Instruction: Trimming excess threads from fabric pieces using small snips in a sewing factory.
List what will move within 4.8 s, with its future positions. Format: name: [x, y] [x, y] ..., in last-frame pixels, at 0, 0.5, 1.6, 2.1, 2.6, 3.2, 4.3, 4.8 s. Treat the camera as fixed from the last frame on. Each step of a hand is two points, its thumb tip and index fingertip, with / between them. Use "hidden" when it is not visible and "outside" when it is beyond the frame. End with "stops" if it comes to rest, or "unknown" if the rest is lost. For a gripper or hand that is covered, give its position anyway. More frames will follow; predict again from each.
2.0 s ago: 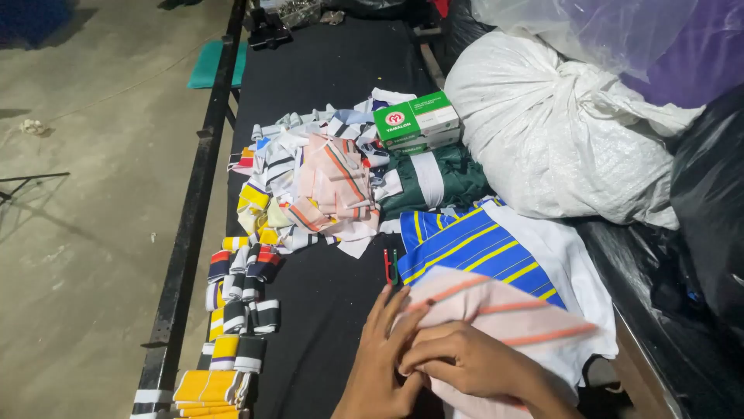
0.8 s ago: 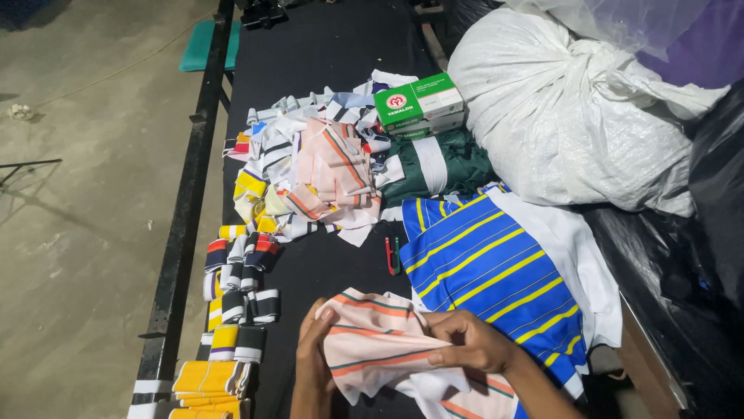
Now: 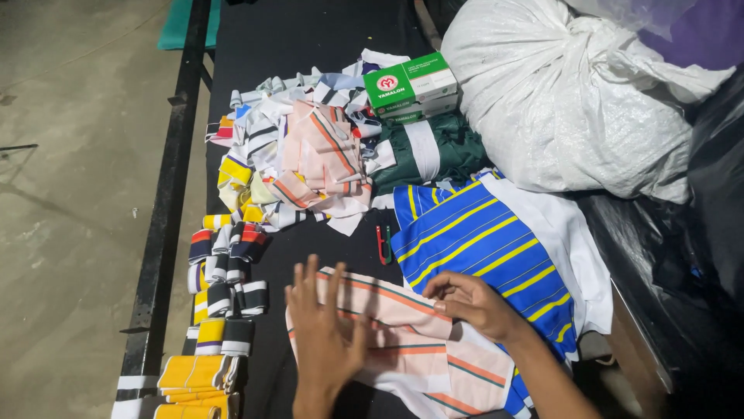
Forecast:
pink striped fabric piece: [398, 340] [402, 351] [395, 328] [405, 345] [414, 345] [413, 340] [414, 343] [418, 345]
red and green thread snips: [384, 246] [384, 246] [384, 246] [384, 246] [384, 246] [387, 233] [446, 293] [455, 287]
left hand: [364, 316]/[342, 264] [398, 318]/[394, 319] [379, 302]/[360, 295] [399, 305]/[402, 297] [408, 310]/[403, 296] [408, 306]/[404, 294] [426, 312]/[425, 296] [430, 309]/[429, 290]
right hand: [436, 304]/[425, 294] [421, 318]/[408, 291] [431, 292]/[429, 297] [427, 289]/[429, 297] [427, 283]/[425, 286] [383, 244]/[397, 237] [451, 297]/[432, 284] [451, 293]/[431, 280]

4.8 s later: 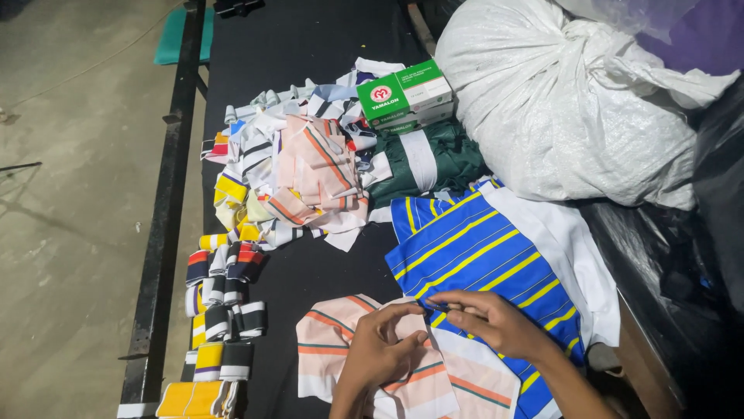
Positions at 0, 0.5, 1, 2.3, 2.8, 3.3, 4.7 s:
red and green thread snips: [451, 307] [447, 314] [447, 325] [448, 326] [448, 327] [449, 326] [454, 325]
right hand: [447, 315]/[427, 300] [439, 323]/[427, 311] [444, 332]/[435, 330] [444, 335]/[433, 331] [444, 336]/[435, 331] [446, 335]/[436, 334] [454, 335]/[441, 329]

